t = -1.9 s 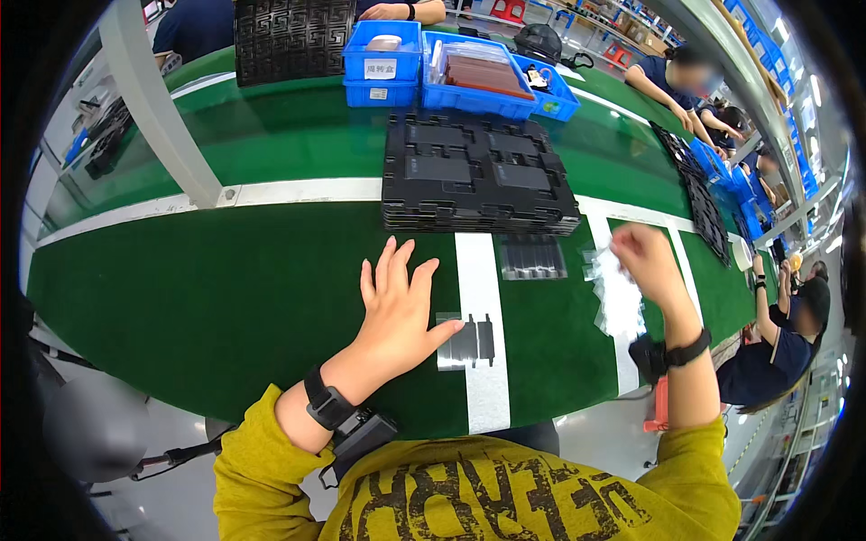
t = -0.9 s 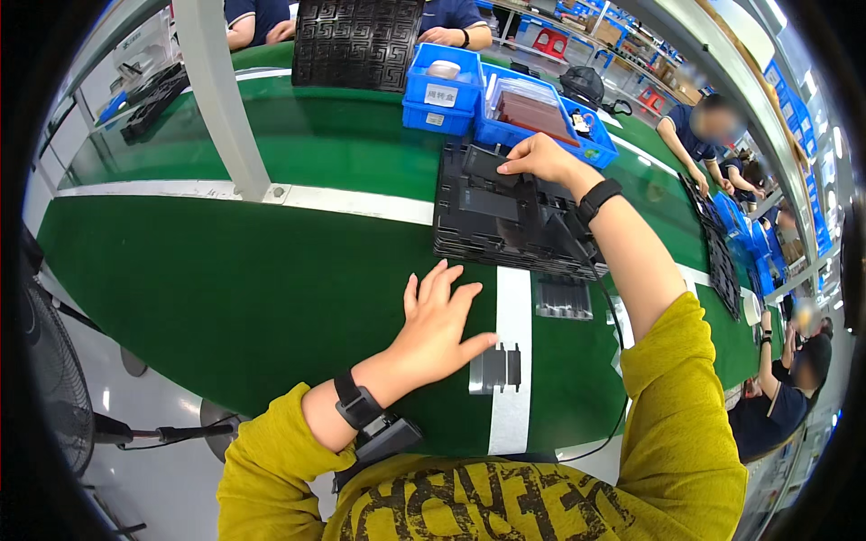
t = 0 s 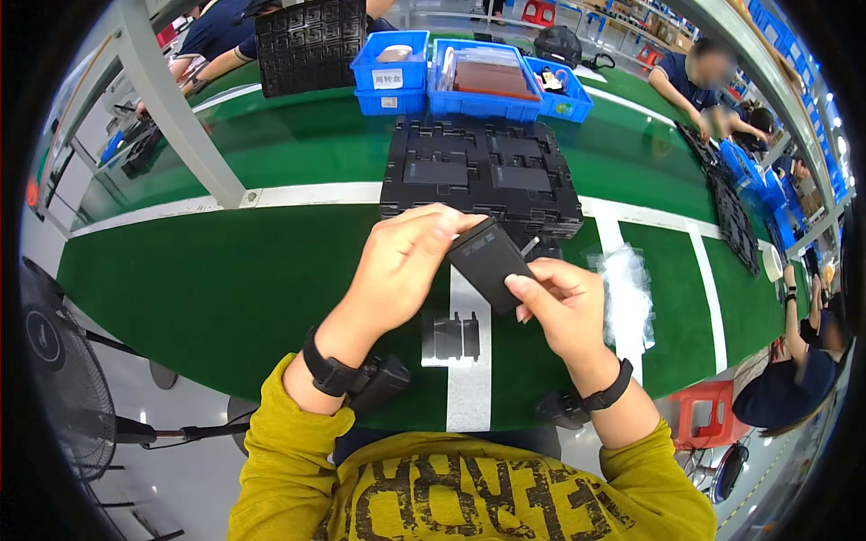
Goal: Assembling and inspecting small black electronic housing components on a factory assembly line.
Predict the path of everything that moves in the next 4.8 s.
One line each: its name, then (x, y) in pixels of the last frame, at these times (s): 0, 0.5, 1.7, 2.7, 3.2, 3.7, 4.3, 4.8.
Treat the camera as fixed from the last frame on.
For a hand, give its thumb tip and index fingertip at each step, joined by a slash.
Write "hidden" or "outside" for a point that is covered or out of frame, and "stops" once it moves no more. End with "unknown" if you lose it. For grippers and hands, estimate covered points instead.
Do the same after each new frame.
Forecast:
flat black battery with flex tab: (491, 265) (488, 265) (489, 294) (497, 291) (492, 301) (500, 298) (485, 290) (496, 301)
left hand: (469, 226)/(470, 236) (466, 271)/(466, 218) (481, 296)/(480, 275) (455, 241)/(501, 231) (452, 269)/(508, 252) (469, 271)/(503, 219) (462, 279)/(471, 208) (469, 291)/(490, 249)
right hand: (510, 283)/(507, 281) (504, 291)/(502, 282) (499, 299)/(508, 246) (505, 294)/(513, 249) (505, 306)/(511, 256) (512, 300)/(519, 254) (534, 307)/(470, 307) (540, 312)/(476, 320)

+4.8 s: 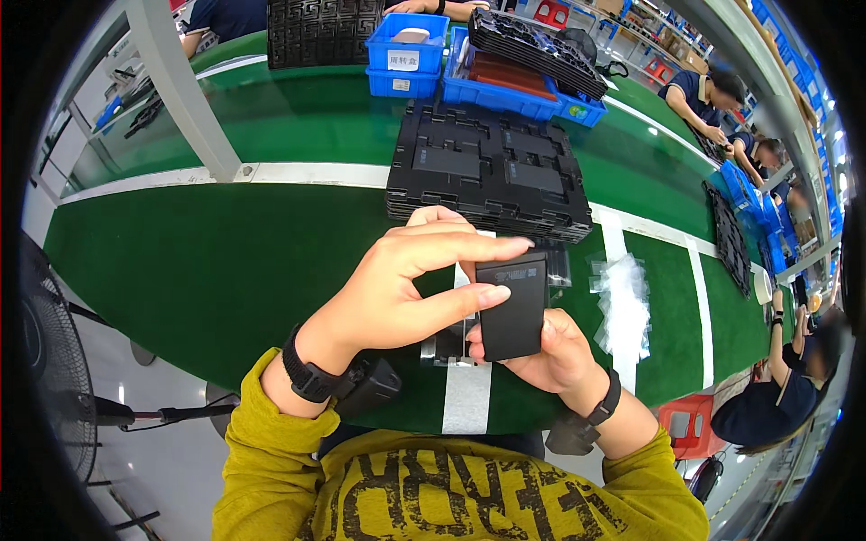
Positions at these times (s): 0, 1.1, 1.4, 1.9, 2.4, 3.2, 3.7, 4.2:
flat black battery with flex tab: (511, 306) (525, 311) (498, 332) (478, 341) (484, 331) (500, 320) (541, 294) (494, 320)
left hand: (486, 294)/(512, 252) (445, 341)/(461, 309) (462, 310)/(480, 298) (458, 311)/(468, 309) (446, 313)/(477, 289) (465, 330)/(495, 277) (443, 373)/(466, 323) (459, 291)/(469, 300)
right hand: (554, 320)/(487, 323) (548, 336)/(528, 310) (533, 339)/(495, 353) (514, 348)/(473, 359) (528, 332)/(479, 345) (542, 323)/(492, 333) (576, 308)/(523, 300) (534, 325)/(487, 336)

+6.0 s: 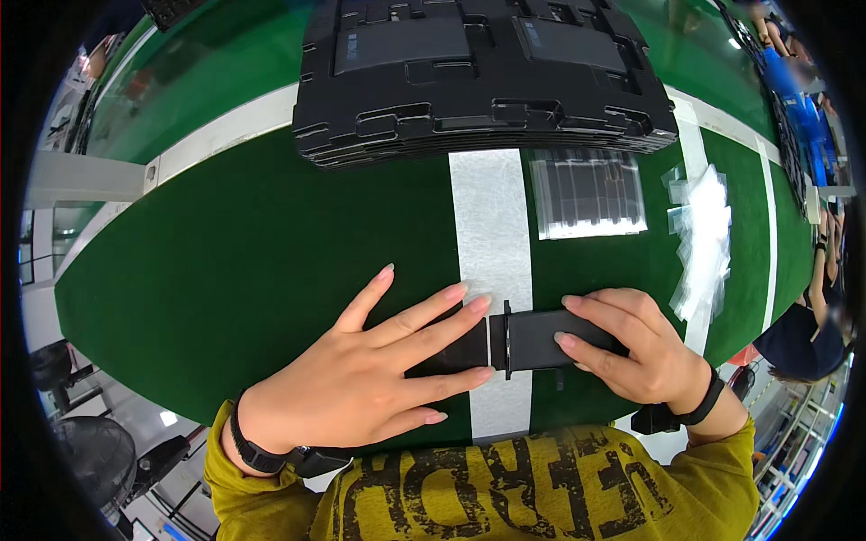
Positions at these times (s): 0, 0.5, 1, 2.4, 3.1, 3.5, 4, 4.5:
flat black battery with flex tab: (558, 339) hidden hidden (561, 328) (574, 347) (444, 394) (468, 374) (481, 405)
clear sheet of black stickers: (453, 346) (453, 346) (453, 346) (468, 315) (478, 473) stops
black tabbed sticker: (499, 341) (499, 341) (499, 341) (504, 333) (616, 188) (416, 215) (517, 308) (530, 364)

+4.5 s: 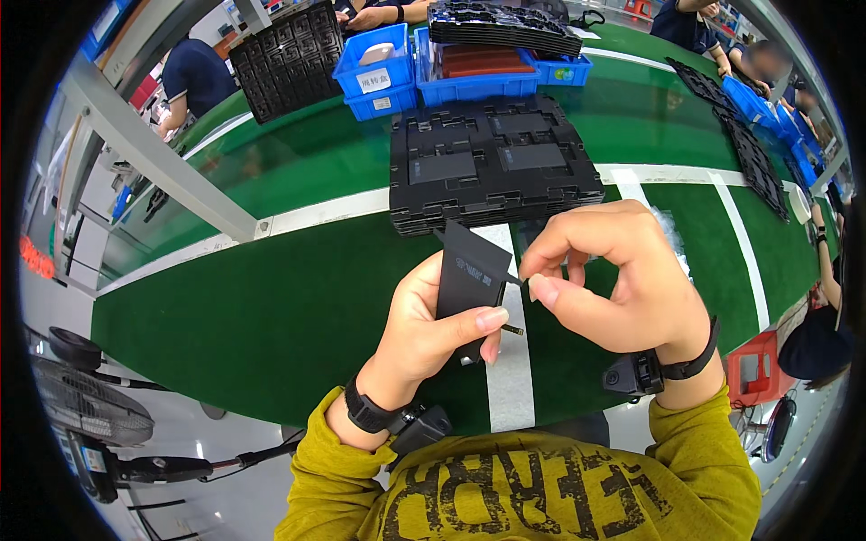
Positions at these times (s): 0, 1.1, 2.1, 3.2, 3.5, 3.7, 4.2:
flat black battery with flex tab: (470, 288) (479, 322) (470, 267) (491, 301) (492, 337) (477, 362) (499, 283)
black tabbed sticker: (478, 249) (482, 282) (472, 206) (465, 264) (469, 304) (444, 338) (468, 255)
left hand: (498, 317)/(497, 273) (487, 336)/(504, 318) (449, 266)/(447, 208) (442, 296)/(496, 236) (365, 239)/(494, 297) (368, 243)/(457, 336) (376, 318)/(504, 224)
right hand: (539, 279)/(545, 279) (518, 327)/(533, 332) (489, 292)/(490, 306) (505, 298)/(484, 300) (510, 324)/(478, 347) (492, 343)/(462, 360) (520, 281)/(498, 290)

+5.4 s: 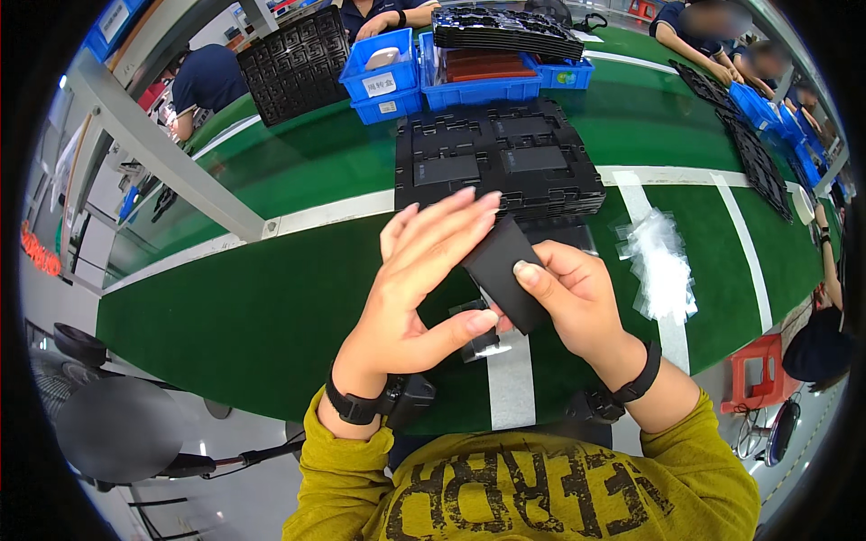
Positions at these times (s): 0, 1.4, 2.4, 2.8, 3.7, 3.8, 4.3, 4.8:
flat black battery with flex tab: (510, 275) (474, 272) (480, 273) (477, 243) (454, 132) (455, 131) (439, 138) (439, 138)
clear sheet of black stickers: (480, 335) (480, 335) (480, 335) (480, 335) (480, 335) (480, 335) (477, 320) (498, 309)
left hand: (488, 322)/(487, 215) (464, 274)/(451, 226) (480, 278)/(491, 212) (458, 261)/(468, 252) (478, 267)/(478, 274) (479, 270)/(479, 271) (506, 340)/(491, 273) (495, 319)/(483, 280)
right hand: (522, 266)/(504, 276) (516, 290)/(492, 282) (497, 295)/(492, 290) (498, 254)/(498, 254) (472, 120)/(477, 127) (471, 122)/(478, 130) (486, 212)/(505, 221) (534, 292)/(541, 281)

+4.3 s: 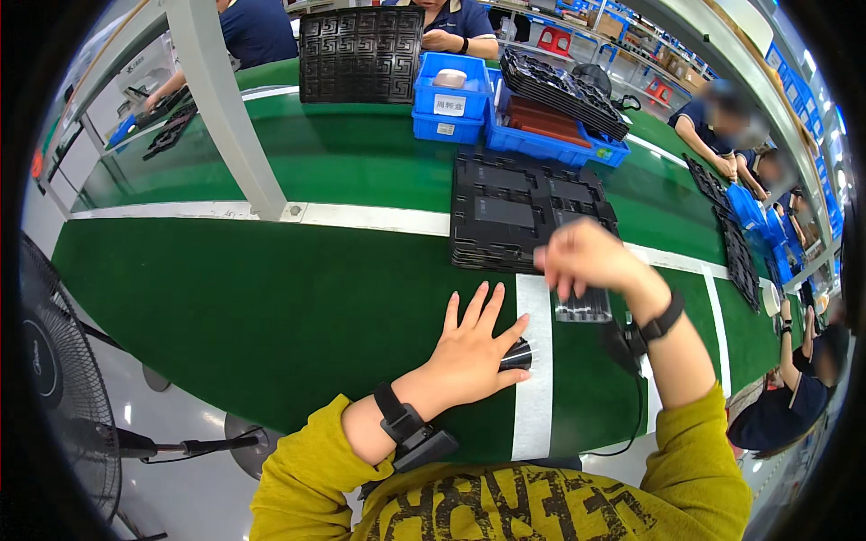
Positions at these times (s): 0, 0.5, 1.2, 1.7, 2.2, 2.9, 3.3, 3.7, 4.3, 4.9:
flat black battery with flex tab: (580, 222) (580, 222) (580, 222) (580, 222) (580, 222) (583, 221) (626, 231) (586, 306) (599, 329) (589, 319)
clear sheet of black stickers: (513, 356) (552, 349) (557, 360) (547, 366) stops
clear backing strip: hidden (561, 347) (572, 363) (645, 344) hidden hidden hidden hidden hidden hidden
left hand: (527, 378)/(525, 314) (535, 358)/(529, 321) (533, 358)/(524, 357) (518, 353)/(505, 292) (519, 354)/(505, 293) (515, 358)/(505, 296) (526, 315)/(533, 274) (570, 305)/(562, 259) (576, 329)/(580, 307) (571, 317)/(572, 297)
right hand: (540, 259)/(552, 272) (572, 340)/(578, 331) (586, 350)/(592, 335) (651, 339)/(657, 333) (655, 310)/(661, 310) (598, 225)/(600, 220) (623, 259)/(621, 272) (594, 316)/(599, 288) (596, 331)/(617, 292) (580, 342)/(617, 267)

